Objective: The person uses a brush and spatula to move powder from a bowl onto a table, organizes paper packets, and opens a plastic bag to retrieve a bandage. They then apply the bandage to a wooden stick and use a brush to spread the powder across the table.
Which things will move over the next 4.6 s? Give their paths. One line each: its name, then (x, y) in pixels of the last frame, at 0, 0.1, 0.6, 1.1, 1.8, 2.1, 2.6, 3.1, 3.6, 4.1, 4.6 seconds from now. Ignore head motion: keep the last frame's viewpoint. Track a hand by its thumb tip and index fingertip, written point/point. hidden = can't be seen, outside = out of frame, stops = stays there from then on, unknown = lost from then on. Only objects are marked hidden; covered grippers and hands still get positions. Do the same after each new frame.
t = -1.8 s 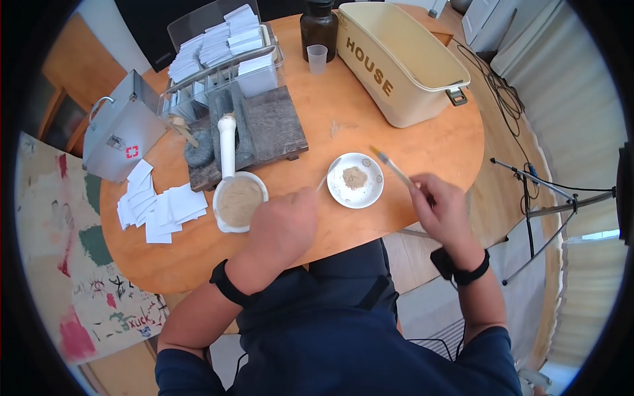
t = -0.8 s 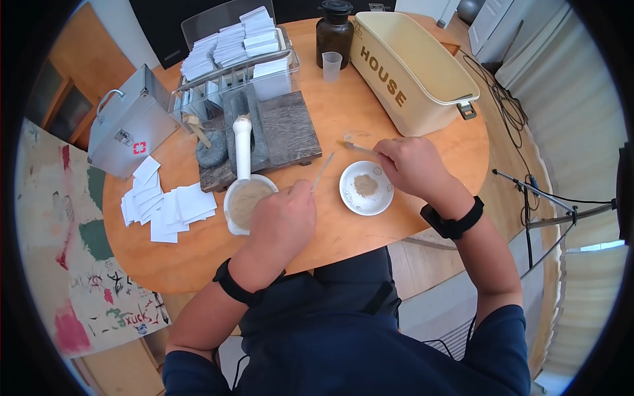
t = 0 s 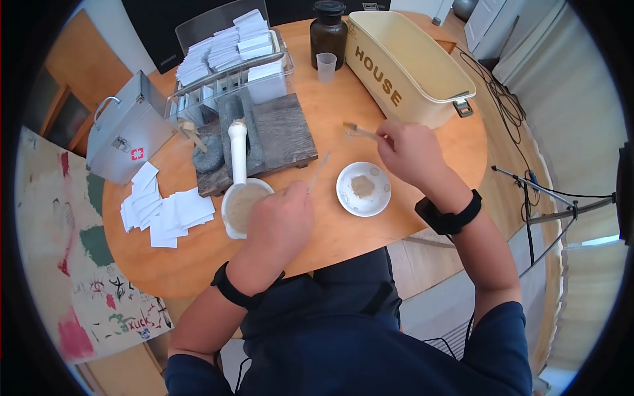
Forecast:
small wooden-handled brush: (369, 135) (373, 124) (371, 133) (371, 128) (379, 147) (387, 142) (380, 150) (380, 144) (383, 145) (376, 145) (371, 141)
metal spatula: (312, 181) (315, 179) (314, 180) (318, 177) (330, 153) (332, 158) (334, 156) (337, 148) stops
left hand: (304, 199)/(303, 194) (309, 199)/(309, 193) (305, 197)/(305, 193) (312, 192)/(307, 196) (325, 166)/(319, 168) (326, 166)/(322, 169) (330, 166)/(326, 168) (333, 161)/(328, 162) stops
right hand: (383, 141)/(385, 144) (389, 131)/(392, 134) (386, 143)/(381, 138) (388, 135)/(386, 135) (394, 153)/(392, 151) (400, 149)/(400, 150) (399, 155)/(397, 153) (394, 149)/(393, 146) (399, 149)/(398, 150) (393, 145)/(389, 149) (388, 141)/(384, 143)

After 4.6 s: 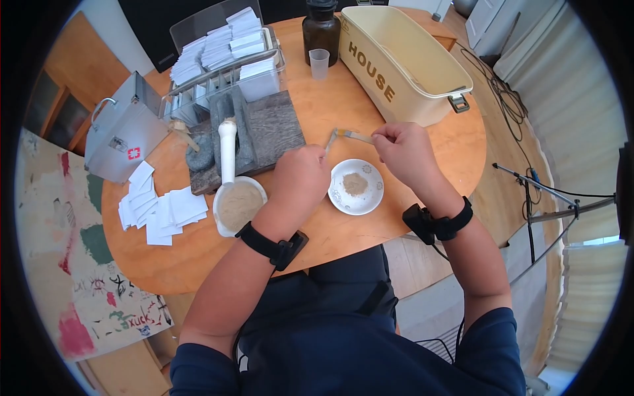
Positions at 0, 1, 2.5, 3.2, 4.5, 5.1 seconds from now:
small wooden-handled brush: (363, 138) (381, 139) (373, 139) (366, 138) (354, 144) (355, 142)
metal spatula: (326, 148) (326, 148) (320, 162) stops
left hand: (322, 160)/(322, 156) (319, 156)/(315, 153) (312, 168)/(310, 162) (314, 170)/(312, 161) (308, 175)/(305, 173) (309, 179)/(304, 178)
right hand: (380, 138)/(376, 140) (405, 145)/(402, 148) (393, 147)/(393, 144) (386, 144)/(385, 144) (373, 151)/(372, 146) (374, 149)/(372, 150)

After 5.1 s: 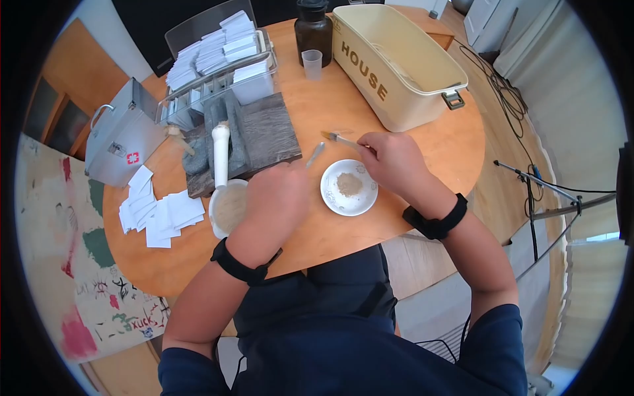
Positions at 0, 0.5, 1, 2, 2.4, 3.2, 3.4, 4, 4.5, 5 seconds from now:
small wooden-handled brush: (348, 143) (361, 123) (359, 136) (373, 133) (382, 133) (379, 134) (380, 135) (379, 136) (381, 138) (380, 142)
metal spatula: (308, 163) (302, 163) (305, 162) (319, 159) (326, 157) (333, 140) (333, 137) (332, 130) stops
left hand: (301, 180)/(297, 179) (291, 178)/(292, 178) (300, 178)/(295, 176) (310, 172)/(307, 171) (316, 164)/(311, 170) (314, 140)/(316, 140) (310, 132)/(315, 132) (306, 124)/(310, 126) stops
right hand: (367, 148)/(365, 150) (377, 131)/(378, 130) (378, 148)/(371, 139) (392, 145)/(387, 138) (402, 142)/(400, 137) (402, 141)/(398, 134) (403, 141)/(399, 135) (402, 141)/(399, 136) (404, 144)/(401, 139) (405, 149)/(402, 144)

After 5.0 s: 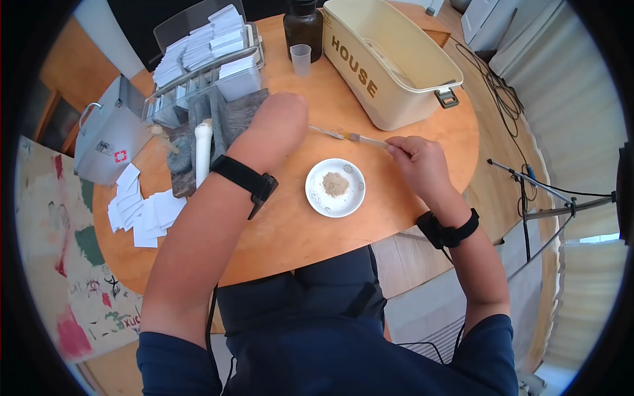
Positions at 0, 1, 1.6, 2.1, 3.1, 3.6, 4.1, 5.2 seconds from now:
small wooden-handled brush: (369, 141) (383, 140) (368, 143) (369, 142) (400, 159) (375, 193) (366, 134) (371, 153)
metal spatula: (314, 129) (310, 128) (307, 134) (308, 134) (307, 131) (303, 185) (285, 148) (308, 145)
left hand: (290, 122)/(295, 124) (292, 125)/(293, 124) (287, 130)/(289, 130) (285, 129)/(287, 129) (290, 134)/(288, 133) (274, 190)/(277, 189) (269, 154)/(269, 158) (294, 151)/(296, 152)
right hand: (394, 149)/(391, 143) (403, 150)/(401, 146) (388, 152)/(385, 147) (389, 151)/(389, 147) (420, 174)/(418, 170) (403, 208)/(401, 199) (384, 144)/(384, 138) (391, 165)/(389, 164)

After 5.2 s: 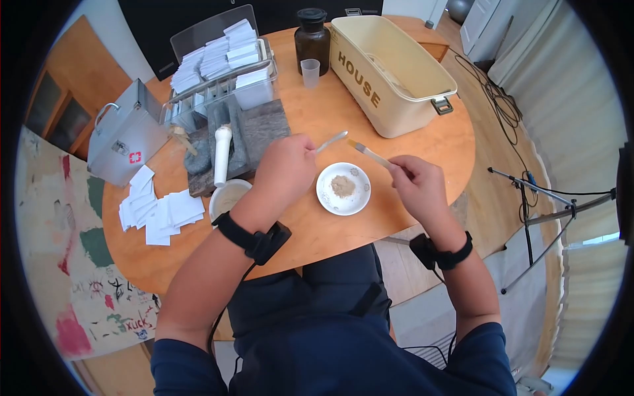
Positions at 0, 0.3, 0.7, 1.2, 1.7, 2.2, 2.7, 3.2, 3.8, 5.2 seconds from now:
small wooden-handled brush: (375, 156) (379, 188) (385, 191) (351, 192) (301, 197) (295, 211) (294, 220) (302, 215) (334, 195) (362, 173)
metal spatula: (319, 149) (315, 188) (314, 200) (334, 172) (318, 178) (316, 194) (315, 203) (322, 198) (347, 165) (228, 209)
cream HOUSE storage bin: (390, 75) (390, 75) (390, 75) (390, 75) (390, 75) (393, 74) (462, 83) (450, 88) stops
left hand: (307, 155)/(308, 156) (298, 200)/(296, 196) (291, 217)/(290, 217) (320, 193)/(325, 195) (302, 200)/(306, 200) (297, 213)/(302, 213) (293, 221)/(298, 221) (303, 215)/(309, 217) (331, 185)/(341, 186) (214, 226)/(211, 222)
right hand: (394, 166)/(392, 165) (405, 202)/(403, 196) (405, 209)/(401, 202) (365, 195)/(365, 192) (456, 90)/(464, 80) (450, 86)/(449, 88) (511, 108)/(510, 112) (496, 108)/(497, 114) (344, 222)/(349, 226) (377, 198)/(371, 203)

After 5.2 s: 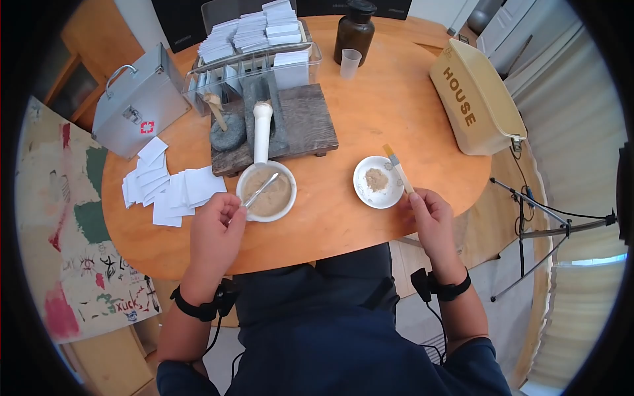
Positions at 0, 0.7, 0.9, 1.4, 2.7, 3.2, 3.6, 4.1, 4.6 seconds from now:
small wooden-handled brush: (399, 170) (450, 145) (454, 147) (451, 126) (451, 131) (442, 169) (437, 130) (440, 115) (420, 81)
left hand: (242, 210)/(238, 205) (193, 227)/(191, 221) (180, 225)/(183, 222) (125, 174)/(135, 189) (144, 145)/(152, 158) (149, 143)/(156, 156) (151, 141)/(157, 153) (154, 143)/(161, 154) (156, 143)/(164, 154)
right hand: (412, 195)/(405, 200) (458, 164)/(456, 168) (461, 159)/(464, 166) (458, 134)/(458, 138) (463, 143)/(461, 143) (449, 181)/(449, 180) (447, 139)/(447, 145) (446, 124)/(446, 131) (433, 89)/(433, 94)

